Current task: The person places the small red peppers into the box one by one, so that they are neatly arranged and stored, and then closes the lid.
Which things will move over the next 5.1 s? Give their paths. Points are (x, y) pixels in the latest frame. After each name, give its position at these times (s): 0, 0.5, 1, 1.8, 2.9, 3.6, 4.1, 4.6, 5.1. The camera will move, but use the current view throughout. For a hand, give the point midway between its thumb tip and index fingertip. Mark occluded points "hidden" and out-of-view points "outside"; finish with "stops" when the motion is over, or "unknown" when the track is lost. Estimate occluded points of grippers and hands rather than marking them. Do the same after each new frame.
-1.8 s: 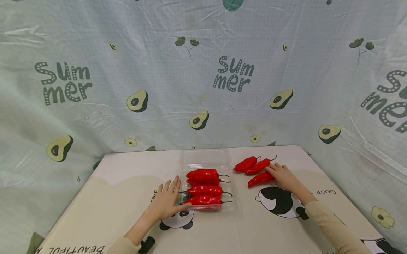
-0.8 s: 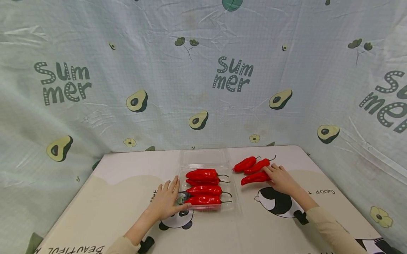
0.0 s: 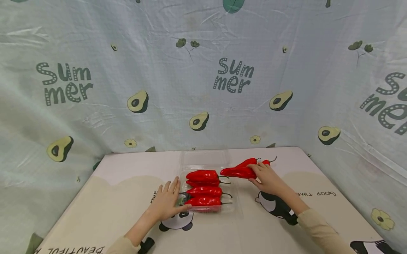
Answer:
red pepper: (240, 173) (227, 173) (215, 176) (206, 183) stops
right hand: (245, 174) (233, 173) (223, 176) (213, 184) (209, 185) (211, 184) (226, 178) (243, 172) (253, 167)

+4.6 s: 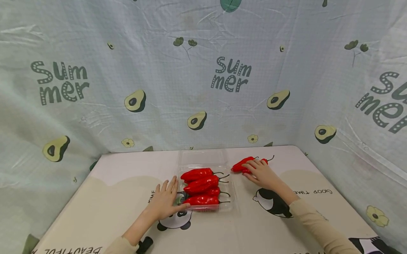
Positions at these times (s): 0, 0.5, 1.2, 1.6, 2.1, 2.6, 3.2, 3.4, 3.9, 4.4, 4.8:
right hand: (241, 171) (250, 166) (253, 162) (255, 162) (258, 163) (259, 164) (260, 165) (261, 166) (261, 167) (262, 170) (264, 172)

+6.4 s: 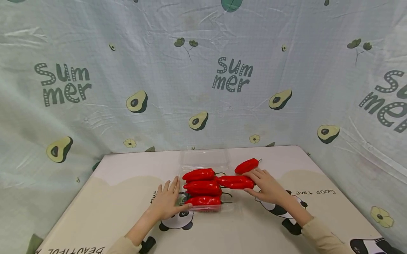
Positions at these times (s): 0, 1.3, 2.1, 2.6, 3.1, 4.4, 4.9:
red pepper: (236, 182) (210, 192) (204, 196) stops
right hand: (241, 183) (215, 192) (210, 194) (208, 196) (209, 193) (214, 191) (220, 188)

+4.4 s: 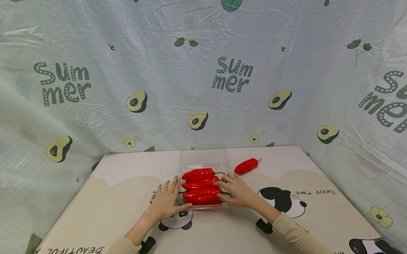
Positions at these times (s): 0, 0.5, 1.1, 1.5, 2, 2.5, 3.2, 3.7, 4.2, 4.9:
right hand: (213, 191) (220, 188) (228, 179) (233, 173) (240, 165) (242, 163) (245, 166) stops

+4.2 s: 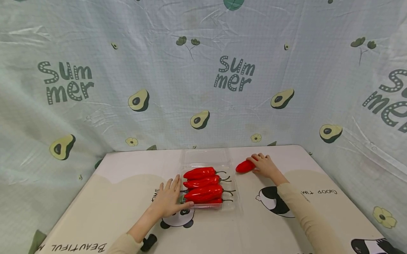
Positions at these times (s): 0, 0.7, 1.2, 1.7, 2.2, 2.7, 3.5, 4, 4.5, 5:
red pepper: (247, 166) (245, 167) (245, 167) (246, 168) (247, 169) (248, 168) (252, 168) (252, 167) (247, 167) (238, 168)

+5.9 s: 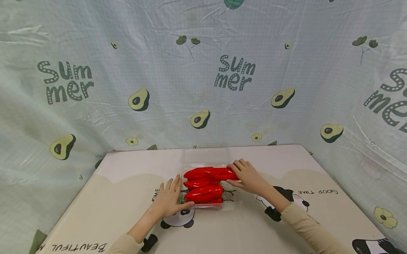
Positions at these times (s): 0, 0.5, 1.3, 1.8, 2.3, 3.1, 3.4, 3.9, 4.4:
red pepper: (222, 174) (213, 176) (204, 182) stops
right hand: (224, 175) (216, 177) (209, 181) (207, 181) (206, 180) (211, 175) (217, 172) (222, 168) (227, 160)

